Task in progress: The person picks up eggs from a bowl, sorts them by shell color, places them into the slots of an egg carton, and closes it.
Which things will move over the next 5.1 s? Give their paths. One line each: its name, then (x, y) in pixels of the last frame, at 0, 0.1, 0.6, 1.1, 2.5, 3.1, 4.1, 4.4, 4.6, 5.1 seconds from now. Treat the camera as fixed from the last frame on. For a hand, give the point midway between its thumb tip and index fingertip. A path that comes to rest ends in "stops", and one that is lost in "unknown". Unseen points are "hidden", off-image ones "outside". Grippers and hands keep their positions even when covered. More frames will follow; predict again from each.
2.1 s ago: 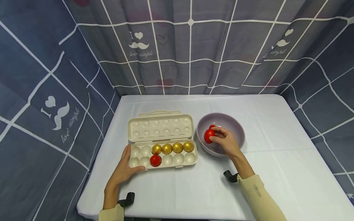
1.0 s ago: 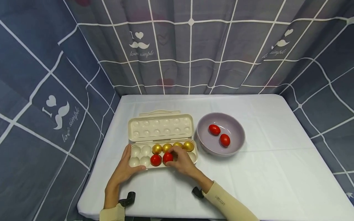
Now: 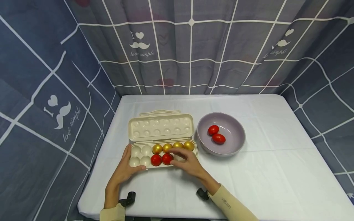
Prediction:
red egg: (219, 139) (219, 139) (219, 139) (219, 139) (213, 140) (212, 140) (204, 135) (191, 145) (184, 151) (180, 157)
right hand: (169, 158) (173, 157) (201, 144) (223, 138) (213, 141) (212, 140) (203, 137) (189, 147) (181, 153) (178, 160)

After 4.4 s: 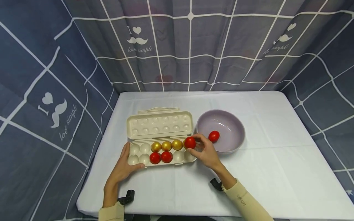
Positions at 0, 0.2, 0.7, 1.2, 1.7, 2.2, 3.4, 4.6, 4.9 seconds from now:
red egg: (190, 143) (183, 150) (179, 155) stops
right hand: (188, 145) (180, 152) (177, 158) (177, 158) (182, 152) (213, 138) (213, 133) (207, 135) (204, 135)

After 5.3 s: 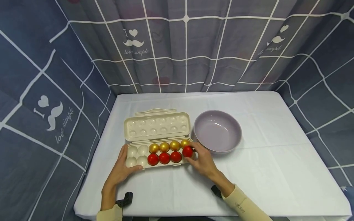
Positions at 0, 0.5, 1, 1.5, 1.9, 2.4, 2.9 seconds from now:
cream plastic egg carton: (159, 140) (159, 140) (159, 140) (159, 140) (158, 141) (155, 153) (159, 155)
right hand: (185, 154) (184, 156) (184, 149) (182, 115) (182, 116) (176, 152) (171, 161)

